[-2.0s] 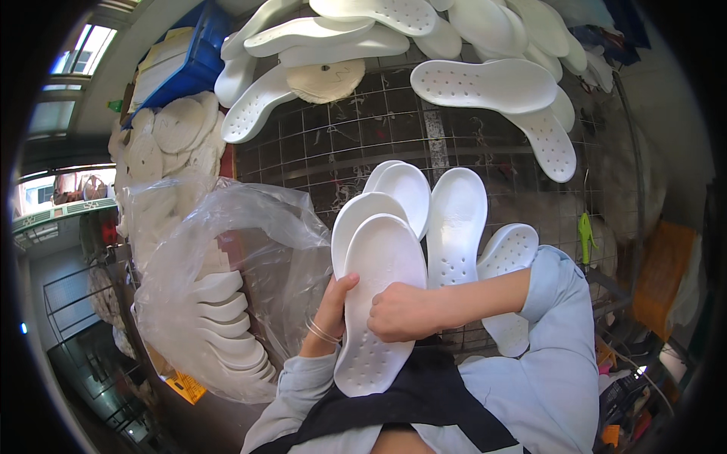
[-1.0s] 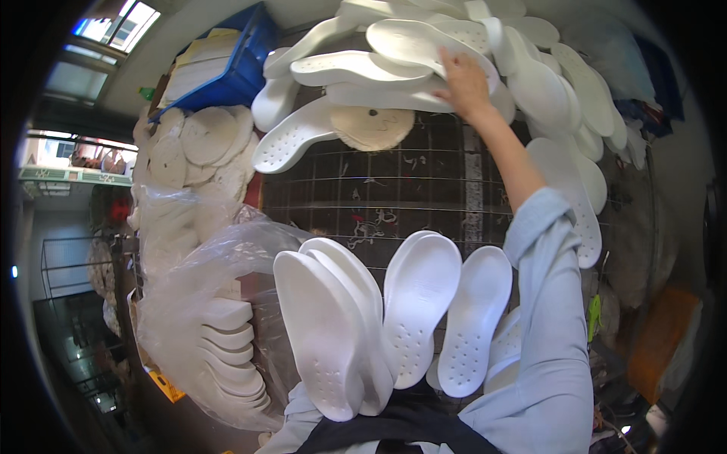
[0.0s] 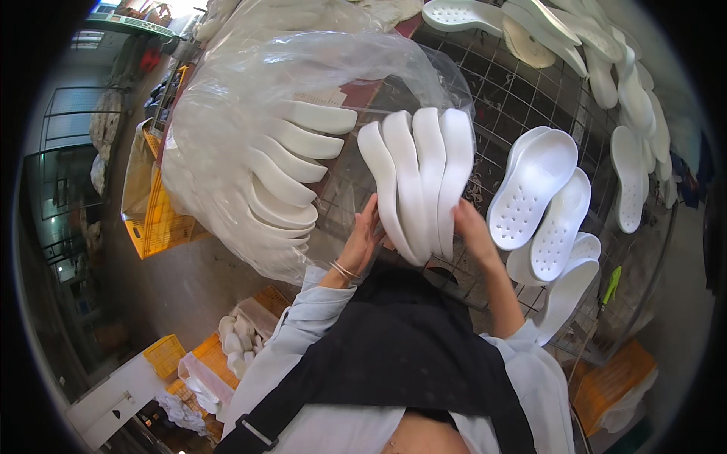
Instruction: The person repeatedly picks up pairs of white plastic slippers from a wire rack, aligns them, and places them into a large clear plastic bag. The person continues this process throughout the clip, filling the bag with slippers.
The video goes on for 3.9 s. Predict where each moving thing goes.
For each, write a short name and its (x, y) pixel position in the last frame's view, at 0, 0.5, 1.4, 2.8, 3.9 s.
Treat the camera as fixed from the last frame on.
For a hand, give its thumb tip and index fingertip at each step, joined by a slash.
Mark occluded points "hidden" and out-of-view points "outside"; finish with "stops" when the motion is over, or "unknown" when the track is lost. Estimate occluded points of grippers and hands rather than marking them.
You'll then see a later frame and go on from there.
large clear plastic bag: (284, 136) (289, 137) (289, 83) (338, 115) (338, 115)
stack of white slipper soles: (417, 184) (419, 185) (358, 76) hidden hidden
stack of white slipper soles: (532, 187) (532, 187) (532, 187) (536, 193) (468, 202)
left hand: (354, 209)/(381, 195) (242, 102)/(212, 96) (296, 67)/(290, 45) (515, 177)/(515, 182) (437, 211)/(424, 159)
right hand: (450, 210)/(453, 192) (455, 247)/(481, 185) (389, 102)/(376, 53) (552, 230)/(572, 224) (486, 224)/(485, 214)

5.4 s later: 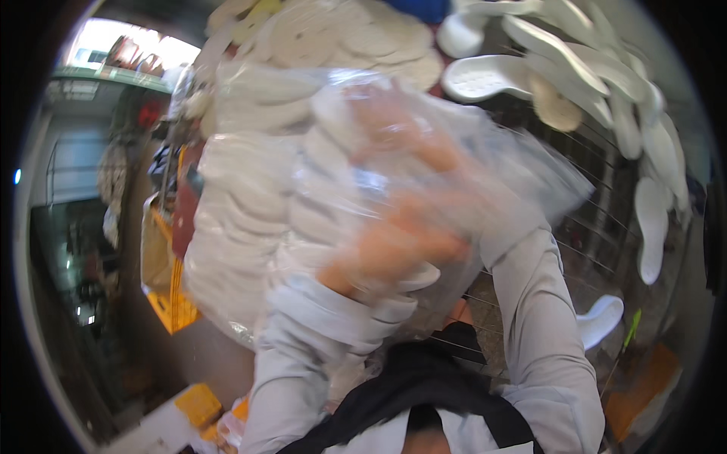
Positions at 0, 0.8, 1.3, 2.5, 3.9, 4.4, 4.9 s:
large clear plastic bag: (341, 204) (404, 209) stops
round cream buffing pad: (554, 104) (554, 104) outside hidden hidden hidden hidden
stack of white slipper soles: hidden (549, 52) (626, 223) (574, 233) (570, 249) (567, 261) (562, 265)
left hand: (417, 230)/(440, 208) (510, 106)/(535, 86) (373, 34)/(386, 47) (573, 243)/(567, 237) (568, 235)/(565, 234) (565, 252)/(563, 248) (561, 260)/(556, 264)
right hand: (364, 181)/(345, 134) (582, 108)/(584, 78) (649, 243)/(645, 224) (638, 156)/(638, 153) (676, 190)/(672, 183) (666, 187)/(681, 186) (628, 101)/(625, 90)

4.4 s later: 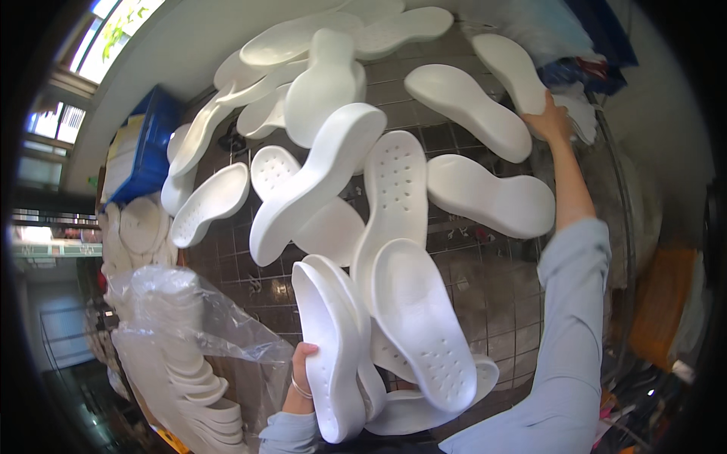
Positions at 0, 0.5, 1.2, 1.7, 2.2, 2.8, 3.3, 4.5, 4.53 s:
large clear plastic bag: (187, 352) (187, 352) (187, 352) (187, 352) (191, 393) (162, 413) (183, 386) (194, 383) (194, 383)
stack of white slipper soles: (335, 346) (337, 350) (260, 393) (278, 439) (268, 411) hidden hidden hidden hidden
white slipper sole: (318, 182) (318, 182) (318, 182) (318, 182) (318, 182) (318, 182) (309, 223) hidden hidden
left hand: (308, 347)/(335, 329) (313, 353)/(342, 345) (240, 394)/(250, 377) (249, 443)/(262, 426) (238, 418)/(208, 407) outside (192, 445)/(185, 435) (285, 407)/(285, 384) (294, 407)/(283, 385)
right hand: (520, 115)/(547, 89) (292, 110)/(299, 92) (266, 315)/(264, 288) (320, 439)/(300, 421) (302, 445)/(294, 417) (180, 453)/(155, 440) (315, 276)/(293, 259) (322, 444)/(324, 416) (313, 447)/(314, 422)

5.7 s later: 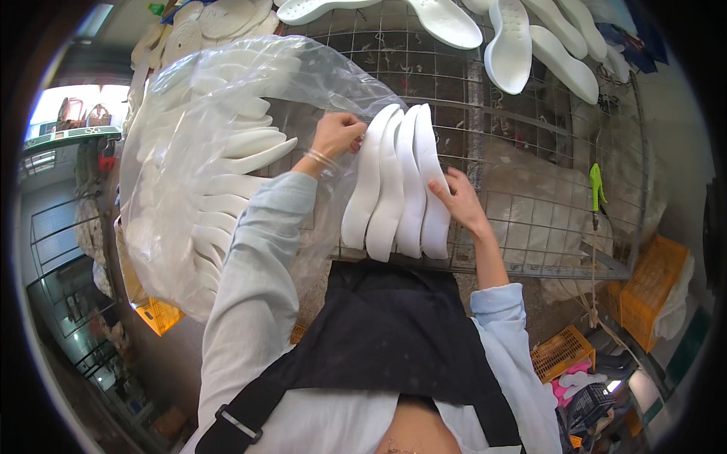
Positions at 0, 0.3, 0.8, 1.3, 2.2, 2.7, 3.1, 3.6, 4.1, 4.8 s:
large clear plastic bag: (227, 165) (227, 165) (227, 165) (227, 165) (227, 165) (227, 165) (222, 197) (162, 190) (237, 135) (237, 135)
white slipper sole: (432, 182) (436, 181) (431, 180) (434, 182) (463, 177) hidden hidden hidden hidden hidden
stack of white slipper soles: (386, 182) (391, 182) (392, 182) (394, 180) (392, 180) (408, 183) (412, 181) hidden hidden hidden
white slipper sole: outside outside outside outside outside outside outside outside outside (357, 5)
left hand: (362, 128)/(361, 136) (363, 156)/(364, 151) (378, 169)/(362, 148) (415, 229)/(400, 171) (416, 215)/(389, 162) (385, 207)/(372, 179) (228, 211)/(188, 195) (99, 185)/(102, 188) (138, 92)/(127, 72) outside
right hand: (430, 180)/(438, 166) (439, 129)/(421, 135) (442, 138)/(432, 139) (426, 159)/(426, 160) (469, 195)/(500, 187) (371, 192)/(417, 133) (404, 160)/(432, 104) (131, 216)/(123, 194) (428, 24)/(433, 17) outside

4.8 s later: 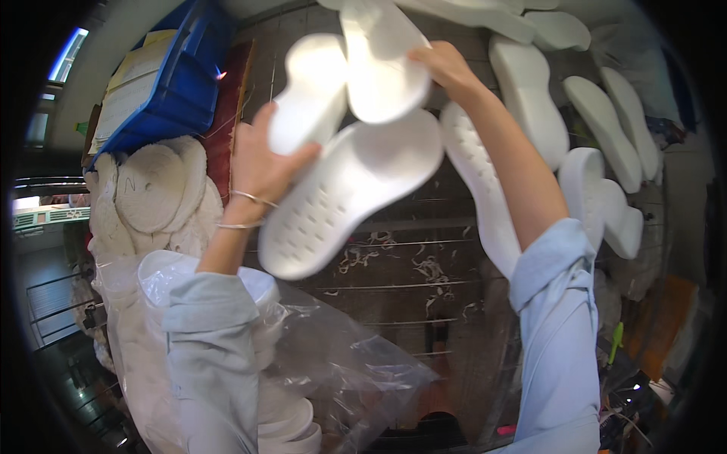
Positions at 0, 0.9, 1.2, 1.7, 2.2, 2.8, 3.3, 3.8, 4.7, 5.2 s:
large clear plastic bag: (250, 363) (250, 363) (250, 363) (250, 363) (250, 363) (250, 363) (250, 363) (250, 363) (231, 421) outside
stack of white slipper soles: hidden hidden hidden (489, 315) (436, 294) (369, 295) (368, 265) (394, 132) (367, 323) outside
left hand: (311, 153)/(272, 106) (425, 445)/(431, 396) (440, 255)/(426, 211) (358, 308)/(486, 266) (424, 313)/(426, 291) (352, 316)/(354, 291) (347, 259)/(344, 235) (364, 141)/(345, 145) (231, 423)/(192, 411) outside
right hand: (409, 58)/(409, 66) (585, 94)/(575, 83) (605, 40)/(601, 17) (545, 106)/(520, 64) (610, 37)/(598, 5) (381, 98)/(378, 101) (490, 91)/(470, 59) (463, 148)/(448, 128) (422, 359)/(441, 299) outside

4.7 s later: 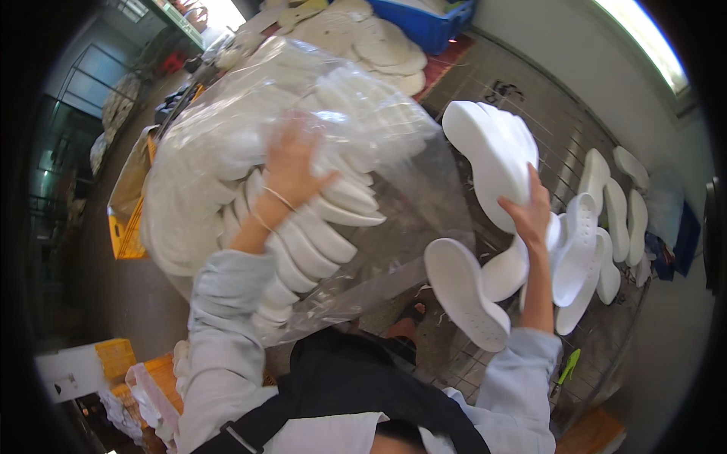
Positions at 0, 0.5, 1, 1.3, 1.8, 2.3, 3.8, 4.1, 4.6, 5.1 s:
large clear plastic bag: (295, 187) (240, 185) (240, 185) (274, 184) (242, 162) (266, 168) (284, 180) stops
stack of white slipper soles: (494, 159) (387, 183) (412, 199) (333, 280) (311, 124) hidden hidden hidden hidden hidden
stack of white slipper soles: hidden hidden hidden hidden hidden hidden (414, 310) (407, 291) (429, 281) (455, 278)
white slipper sole: hidden hidden hidden hidden hidden hidden (587, 285) (587, 285) (542, 264) hidden
left hand: (330, 168)/(322, 131) (383, 245)/(376, 217) (400, 258)/(393, 256) (230, 169)/(222, 117) (240, 112)/(239, 84) (274, 226)/(269, 171) (392, 285)/(414, 289) (388, 284)/(399, 284) (416, 286)/(408, 259) (441, 262)/(436, 229)
right hand: (501, 200)/(531, 163) (414, 278)/(415, 246) (425, 290)/(424, 252) (380, 369)/(408, 299) (236, 114)/(246, 88) (288, 182)/(278, 143) (494, 303)/(521, 271) (470, 313)/(490, 288) (541, 290)/(545, 278) (471, 305)/(476, 295)

